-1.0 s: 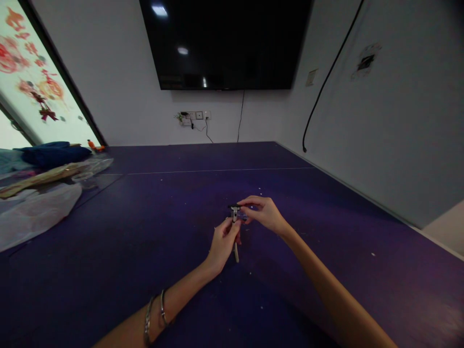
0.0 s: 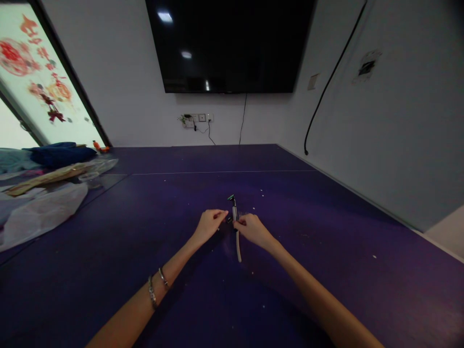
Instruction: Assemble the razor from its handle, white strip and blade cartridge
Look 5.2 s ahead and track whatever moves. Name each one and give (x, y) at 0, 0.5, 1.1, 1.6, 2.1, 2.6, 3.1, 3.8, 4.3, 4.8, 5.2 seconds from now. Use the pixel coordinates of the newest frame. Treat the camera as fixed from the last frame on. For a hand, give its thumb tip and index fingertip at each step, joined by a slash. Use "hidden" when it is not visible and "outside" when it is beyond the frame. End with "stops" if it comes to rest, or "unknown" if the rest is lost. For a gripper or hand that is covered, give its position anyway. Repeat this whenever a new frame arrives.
black and silver razor handle: (235, 213) (236, 218) (231, 222) (229, 226) (232, 229) stops
small dark blade cartridge: hidden hidden (212, 219) (216, 213) (235, 213) (241, 213) (241, 212) (242, 209) (243, 209) (243, 211) hidden
left hand: (228, 215)/(230, 218) (229, 222)/(229, 228) (211, 221)/(211, 223) (213, 216)/(213, 217) (232, 219)/(232, 218) (239, 218)/(239, 217) (239, 216)/(240, 215) (241, 211)/(245, 209) (244, 213)/(245, 205) (240, 212)/(242, 216) (239, 222)/(242, 204)
right hand: (235, 224)/(240, 234) (236, 226)/(240, 236) (231, 230)/(234, 236) (228, 236)/(231, 236) (244, 215)/(240, 212) (247, 216)/(244, 216) (249, 213)/(245, 212) (246, 212)/(243, 211) (246, 212)/(243, 205) (248, 213)/(245, 210) (250, 215)/(248, 214)

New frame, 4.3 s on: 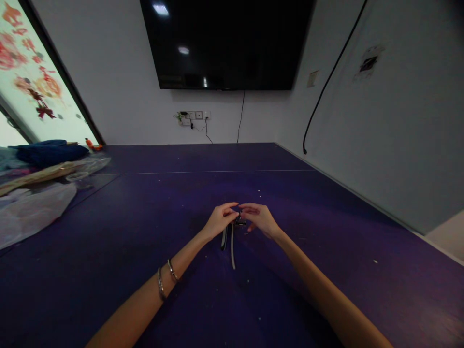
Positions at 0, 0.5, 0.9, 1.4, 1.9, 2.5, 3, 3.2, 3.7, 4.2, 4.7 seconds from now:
left hand: (239, 216)/(241, 207) (236, 215)/(238, 219) (235, 224)/(238, 206) (238, 225)/(241, 206) (238, 225)/(241, 207) (239, 226)/(241, 207) (239, 226)/(241, 206) (239, 226)/(241, 206) (240, 225)/(241, 206) (241, 224)/(242, 213) (230, 210)/(231, 211)
right hand: (241, 215)/(239, 208) (244, 216)/(241, 213) (246, 217)/(244, 216) (246, 220)/(243, 218) (246, 219)/(243, 218) (243, 220)/(241, 221) (243, 220)/(242, 221) (244, 220)/(242, 220) (244, 222)/(241, 223) (250, 219)/(246, 214) (252, 216)/(250, 209)

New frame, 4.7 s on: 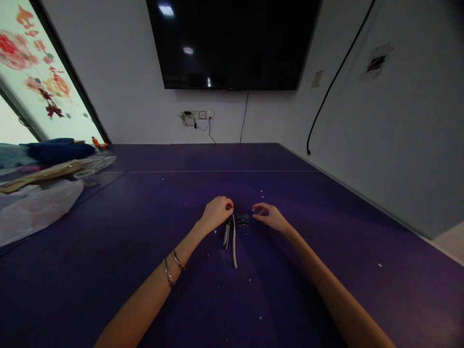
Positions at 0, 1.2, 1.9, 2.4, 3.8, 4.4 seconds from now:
black and silver razor handle: (227, 234) (227, 234) (227, 234) (227, 234) (226, 226) (280, 214)
left hand: (232, 210)/(234, 211) (243, 219)/(244, 218) (243, 220)/(244, 219) (242, 217)/(244, 217) (227, 234)/(223, 235) (246, 235)/(236, 235)
right hand: (254, 216)/(252, 209) (247, 227)/(244, 210) (247, 226)/(244, 213) (247, 226)/(244, 214) (246, 216)/(243, 215) (277, 211)/(276, 212)

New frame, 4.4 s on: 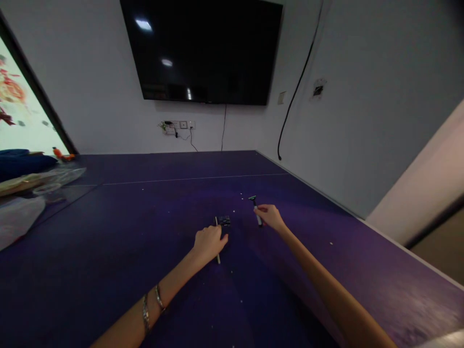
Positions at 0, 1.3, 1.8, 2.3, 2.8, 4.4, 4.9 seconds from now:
black and silver razor handle: (257, 213) (281, 222) stops
long white strip: (218, 241) (253, 219) (300, 217) (295, 224) hidden (290, 226) (290, 226)
clear plastic blade case: (225, 222) (225, 222) (227, 222) (224, 222) (240, 225) (302, 223) (302, 223)
left hand: (228, 234)/(219, 236) (253, 227)/(248, 227) (231, 230)/(228, 211) (223, 228)/(223, 211) (237, 233)/(240, 213) (214, 231)/(215, 218) (196, 224)/(194, 215)
right hand: (255, 211)/(253, 211) (250, 215)/(250, 213) (296, 215)/(295, 215) (290, 220)/(288, 222) (267, 227)/(263, 216) (306, 225)/(297, 211) (246, 225)/(245, 215)

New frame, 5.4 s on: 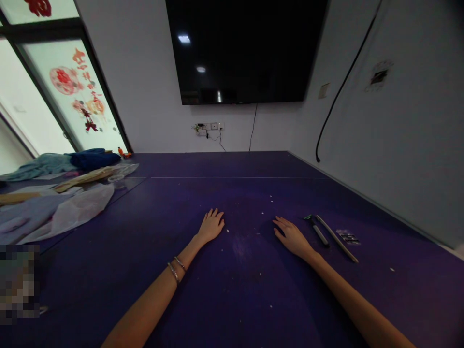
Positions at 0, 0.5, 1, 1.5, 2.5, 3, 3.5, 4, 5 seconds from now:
black and silver razor handle: (318, 232) (318, 231) (317, 230) (302, 222) (245, 227) (238, 228) (238, 227) (240, 226) (241, 231)
long white strip: (336, 238) (336, 238) (336, 238) (336, 238) (336, 238) (336, 238) (336, 237) (269, 237) (252, 234)
left hand: (223, 220)/(223, 213) (223, 220)/(223, 213) (223, 220)/(223, 213) (228, 216)/(230, 214) (247, 224)/(243, 233) (240, 227)/(237, 231) (242, 227)/(236, 231) (243, 225)/(238, 230) (241, 218)/(236, 227)
right hand: (276, 229)/(272, 221) (306, 220)/(301, 217) (322, 237)/(323, 239) (303, 228)/(305, 230) (281, 229)/(279, 231) (341, 238)/(344, 242) (334, 240)/(339, 248) (268, 240)/(272, 248) (311, 230)/(306, 220)

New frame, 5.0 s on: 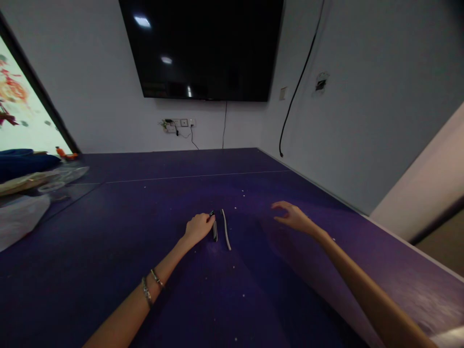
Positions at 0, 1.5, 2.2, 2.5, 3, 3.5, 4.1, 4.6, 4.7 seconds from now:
black and silver razor handle: (215, 229) (214, 228) (214, 228) (214, 228) (214, 228) (214, 228) (215, 228) (210, 213) (205, 213)
left hand: (214, 216)/(210, 226) (202, 213)/(199, 224) (204, 215)/(201, 227) (199, 216)/(199, 221) (194, 220)/(191, 212) (208, 219)/(204, 221) (218, 222)/(215, 227) (207, 204)/(211, 211) (205, 204)/(210, 208)
right hand: (277, 218)/(272, 210) (241, 228)/(235, 214) (238, 229)/(233, 214) (240, 223)/(236, 211) (252, 217)/(249, 211) stops

